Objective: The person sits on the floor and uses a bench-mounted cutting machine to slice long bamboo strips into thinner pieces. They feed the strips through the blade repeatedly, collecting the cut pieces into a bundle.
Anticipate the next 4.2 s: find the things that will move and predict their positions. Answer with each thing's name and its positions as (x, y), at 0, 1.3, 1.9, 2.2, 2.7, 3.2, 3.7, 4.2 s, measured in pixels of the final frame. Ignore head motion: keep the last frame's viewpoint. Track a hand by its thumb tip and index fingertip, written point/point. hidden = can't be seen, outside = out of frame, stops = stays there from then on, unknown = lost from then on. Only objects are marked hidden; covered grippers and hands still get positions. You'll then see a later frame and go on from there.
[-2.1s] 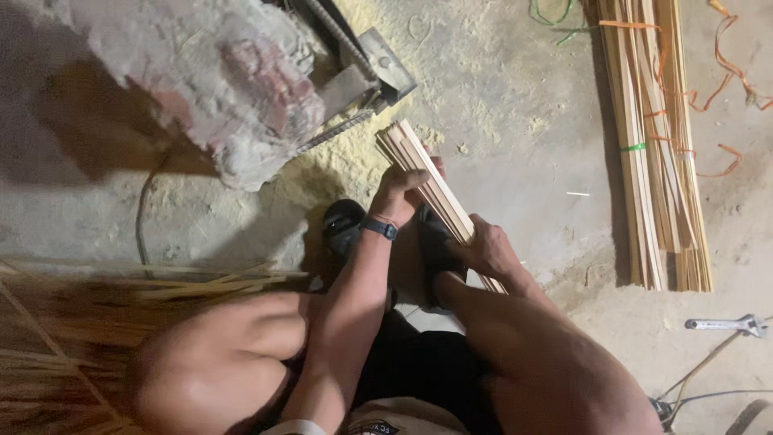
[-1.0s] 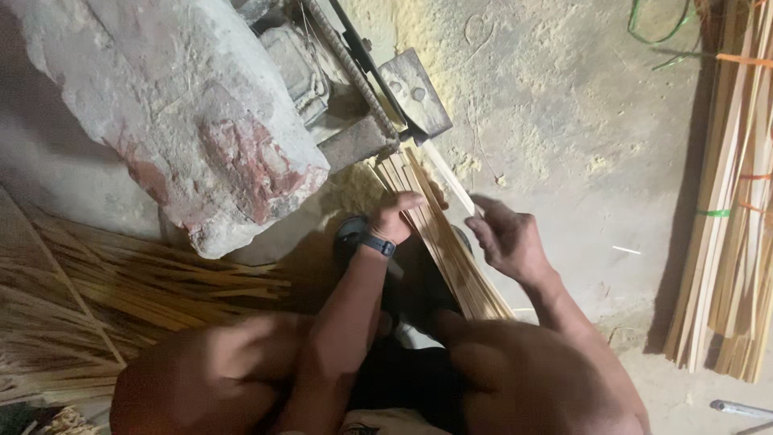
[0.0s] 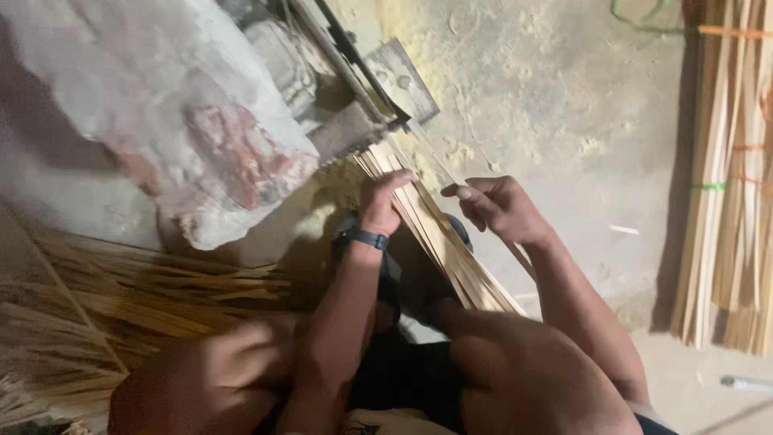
thin bamboo strip: (477, 205) (466, 200) (438, 161) (420, 146) (505, 232) (536, 229) stops
thin bamboo strip: hidden hidden hidden hidden hidden (416, 156) (537, 253) (541, 250)
left hand: (402, 177)/(409, 173) (413, 172)/(418, 172) (408, 178)/(413, 171) (402, 175)/(412, 168) (414, 173)/(416, 166) (406, 175)/(409, 170) (419, 169)/(419, 164) (402, 173)/(408, 167)
right hand: (456, 191)/(450, 194) (464, 202)/(459, 194) (443, 173)/(444, 175) (431, 166)/(433, 165) (451, 206)/(449, 196) (429, 158)/(433, 159) (456, 209)/(452, 194) (413, 155)/(417, 146)

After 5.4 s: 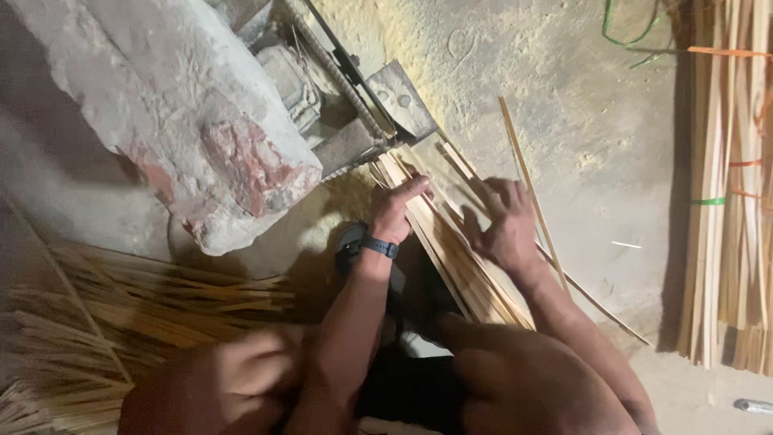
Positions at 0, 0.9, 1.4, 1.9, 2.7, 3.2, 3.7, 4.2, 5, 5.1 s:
bundle of bamboo strips: (449, 248) (439, 241) (432, 253) (426, 247) (433, 242) (435, 243) (435, 242) (439, 247) (437, 243) (442, 248)
left hand: (421, 182)/(421, 175) (413, 182)/(416, 175) (394, 185)/(402, 180) (389, 183)/(397, 176) (406, 187)/(407, 169) (409, 181)/(411, 175) (407, 186)/(410, 175) (407, 195)/(412, 179) (405, 180)/(407, 172) (407, 181)/(413, 173)
right hand: (466, 202)/(463, 186) (462, 214)/(465, 197) (440, 181)/(445, 183) (427, 191)/(441, 186) (443, 199)/(443, 182) (448, 198)/(456, 179) (475, 193)/(475, 183) (458, 196)/(456, 188) (409, 163)/(427, 161) (428, 172)/(444, 170)

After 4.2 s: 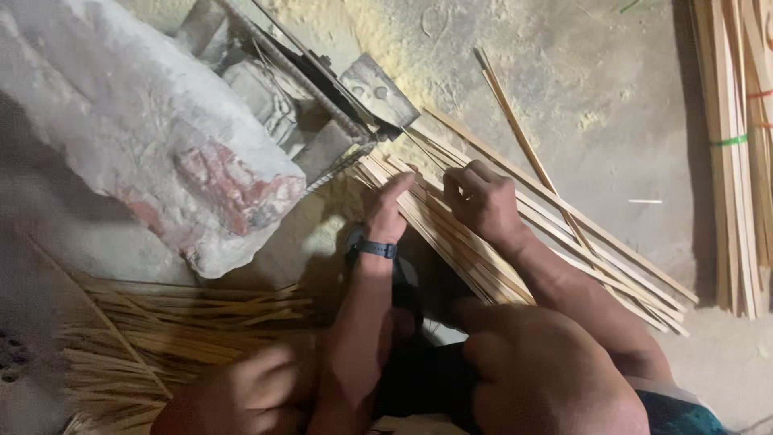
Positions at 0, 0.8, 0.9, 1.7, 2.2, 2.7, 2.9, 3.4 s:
left hand: (404, 189)/(408, 171) (400, 174)/(401, 164) (402, 174)/(408, 165) (400, 175)/(402, 168) (404, 175)/(413, 168) (410, 169)/(413, 162) (411, 175)/(409, 160) (417, 176)/(418, 176)
right hand: (451, 183)/(448, 176) (396, 158)/(414, 152) (416, 164)/(432, 159) (401, 161)/(410, 156) (431, 171)/(429, 165) (452, 189)/(452, 172) (442, 177)/(436, 171) (452, 174)/(447, 164)

